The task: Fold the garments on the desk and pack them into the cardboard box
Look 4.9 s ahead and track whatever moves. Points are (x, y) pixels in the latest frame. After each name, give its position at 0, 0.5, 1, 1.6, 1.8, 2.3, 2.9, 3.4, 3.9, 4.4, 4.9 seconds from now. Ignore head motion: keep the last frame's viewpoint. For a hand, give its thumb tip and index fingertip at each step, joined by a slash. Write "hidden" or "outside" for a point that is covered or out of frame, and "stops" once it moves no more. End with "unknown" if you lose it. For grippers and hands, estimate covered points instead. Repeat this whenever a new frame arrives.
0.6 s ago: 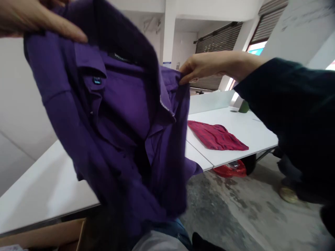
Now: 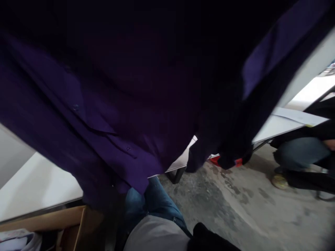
purple button-up shirt: hidden hidden (128, 67) (128, 118) (125, 104) (117, 88) (130, 90) (131, 85) (124, 83) (123, 99) (108, 131)

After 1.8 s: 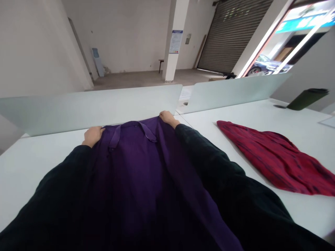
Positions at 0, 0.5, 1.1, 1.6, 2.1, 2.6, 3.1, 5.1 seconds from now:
purple button-up shirt: (141, 187) (136, 176) (146, 175) (146, 172) (142, 171) (142, 180) (134, 200) (136, 179)
left hand: (105, 128)/(103, 131) (104, 124)/(101, 127) (102, 124)/(98, 126) (101, 123)/(98, 124) (116, 118)/(113, 117) (113, 131)/(111, 125) outside outside/(121, 249)
right hand: (160, 117)/(159, 117) (153, 116)/(154, 116) (179, 134)/(180, 136) (189, 124)/(187, 124) (150, 128)/(147, 127) (145, 138)/(141, 135) (123, 151)/(122, 155) (126, 126)/(125, 117)

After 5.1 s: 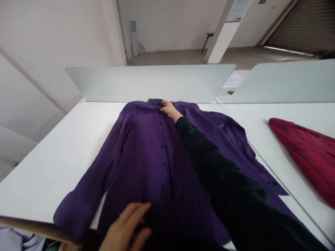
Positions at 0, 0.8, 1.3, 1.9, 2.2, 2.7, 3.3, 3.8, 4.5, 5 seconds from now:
purple button-up shirt: (160, 164) (163, 166) (158, 170) (158, 165) (158, 168) (159, 174) (164, 173) (157, 162) (163, 159) (171, 157)
left hand: (138, 220)/(144, 204) (98, 229)/(107, 208) (66, 232)/(76, 211) (78, 232)/(86, 208) (86, 229)/(88, 206) (81, 228)/(86, 212) (114, 175)/(124, 164) (156, 111)/(156, 111) (166, 107)/(167, 104) (175, 112)/(176, 111)
right hand: (161, 111)/(161, 103) (181, 225)/(173, 226) (175, 224)/(166, 215) outside outside outside (197, 232)/(190, 235) (178, 203)/(173, 206) (244, 208)/(240, 199) (305, 150)/(288, 159)

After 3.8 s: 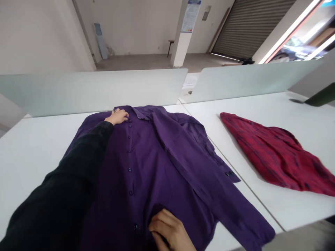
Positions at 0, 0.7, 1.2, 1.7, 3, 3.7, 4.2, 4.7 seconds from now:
purple button-up shirt: (136, 174) (139, 172) (147, 168) (144, 170) (137, 177) (140, 175) (145, 174) (143, 178)
left hand: (127, 119)/(128, 118) (136, 114)/(137, 110) (147, 117)/(148, 116) (128, 135)/(127, 126) (117, 232)/(128, 215) (147, 115)/(145, 111) (138, 108)/(138, 106) (135, 115)/(136, 110)
right hand: (154, 230)/(148, 235) (220, 211)/(216, 201) (255, 141)/(246, 151) (245, 168)/(237, 168) (236, 194)/(221, 179) (240, 179)/(225, 166) outside unknown

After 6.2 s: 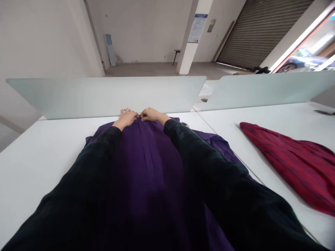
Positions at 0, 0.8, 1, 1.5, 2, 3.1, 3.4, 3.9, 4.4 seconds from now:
purple button-up shirt: (147, 178) (143, 186) (138, 186) (145, 187) (142, 182) (136, 177) (134, 175) (136, 179) (142, 186)
left hand: (136, 118)/(137, 119) (142, 142)/(139, 133) (142, 143)/(140, 134) (148, 139)/(146, 133) (154, 133)/(150, 127) (153, 135)/(149, 128) (153, 135)/(149, 128) (155, 134)/(151, 127) (155, 134)/(151, 128)
right hand: (143, 120)/(142, 120) (141, 118)/(139, 115) (141, 116)/(139, 114) (206, 133)/(205, 131) (227, 149)/(225, 148) (276, 131)/(267, 128) (251, 130)/(244, 127) outside outside

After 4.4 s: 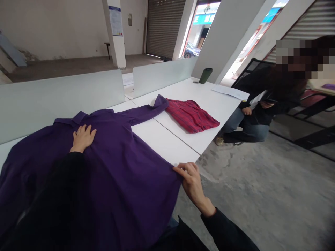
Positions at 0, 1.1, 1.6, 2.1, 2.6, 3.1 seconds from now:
purple button-up shirt: (97, 178) (104, 197) (110, 195) (110, 194) (107, 182) (107, 182)
left hand: (94, 129)/(90, 126) (13, 185)/(16, 176) outside outside (28, 154)/(25, 155) (25, 151)/(20, 147)
right hand: (183, 172)/(172, 169) (168, 173)/(163, 174) (97, 198)/(94, 205) (104, 200)/(96, 207) (83, 192)/(77, 192) (89, 198)/(79, 191)

